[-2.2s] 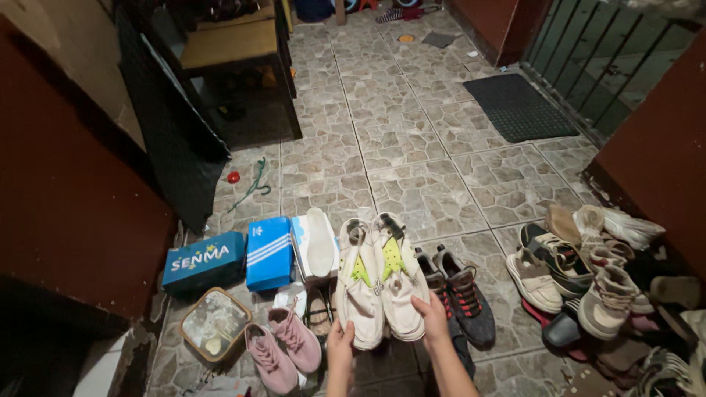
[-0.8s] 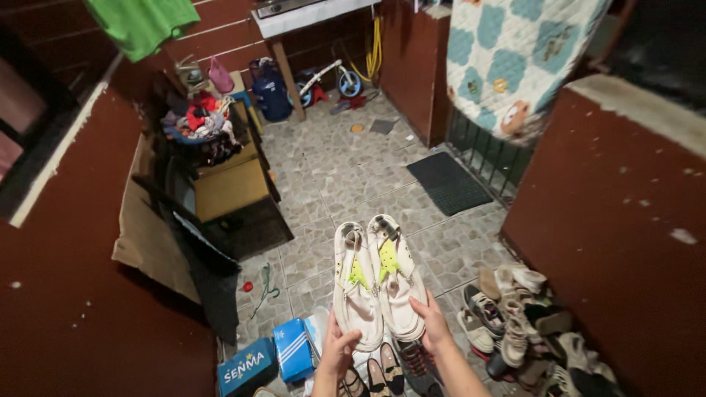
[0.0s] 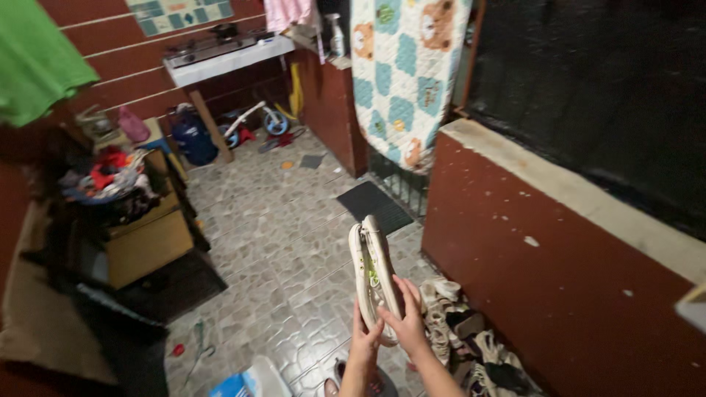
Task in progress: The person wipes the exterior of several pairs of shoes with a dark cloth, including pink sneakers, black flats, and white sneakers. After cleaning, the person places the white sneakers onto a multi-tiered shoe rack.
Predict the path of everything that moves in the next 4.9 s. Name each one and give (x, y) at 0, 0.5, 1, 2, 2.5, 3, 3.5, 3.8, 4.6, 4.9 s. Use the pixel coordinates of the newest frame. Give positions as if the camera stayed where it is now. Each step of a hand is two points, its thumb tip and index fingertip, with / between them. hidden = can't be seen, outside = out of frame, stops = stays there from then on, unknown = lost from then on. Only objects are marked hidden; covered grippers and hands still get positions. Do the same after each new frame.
pair of white sneakers: (374, 278) (437, 255) (506, 253) (637, 351) outside outside outside outside outside outside
left hand: (381, 321)/(361, 296) (435, 295)/(427, 277) (492, 297)/(480, 270) (591, 278)/(610, 308) outside outside outside outside outside outside
right hand: (382, 310)/(397, 280) (446, 290)/(455, 268) (504, 305)/(513, 280) outside outside outside outside outside outside outside

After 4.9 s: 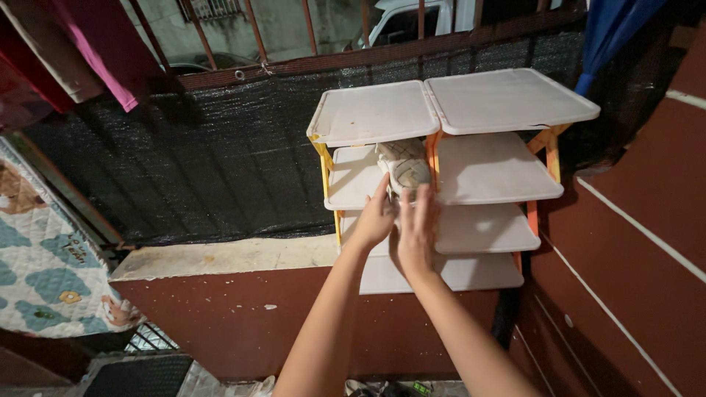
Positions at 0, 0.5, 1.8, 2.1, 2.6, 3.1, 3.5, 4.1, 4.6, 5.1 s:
left hand: (397, 206)/(385, 172) (401, 209)/(388, 178) outside outside outside outside outside outside outside outside
right hand: (403, 217)/(406, 188) (400, 213)/(405, 191) outside outside outside outside outside outside outside outside

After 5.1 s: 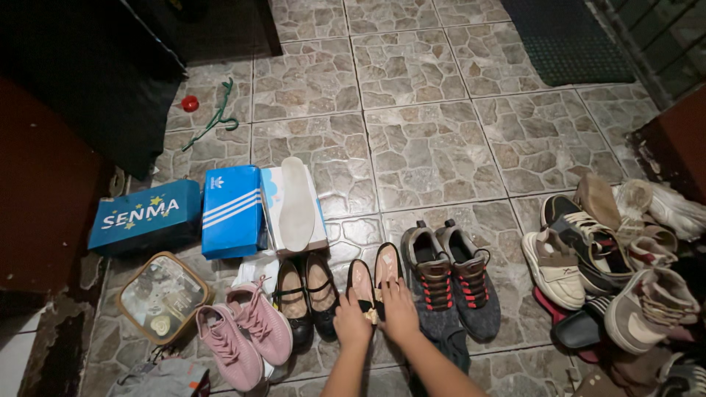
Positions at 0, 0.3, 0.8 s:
left hand: (365, 318)/(350, 289) (374, 322)/(346, 290) (366, 301)/(355, 296)

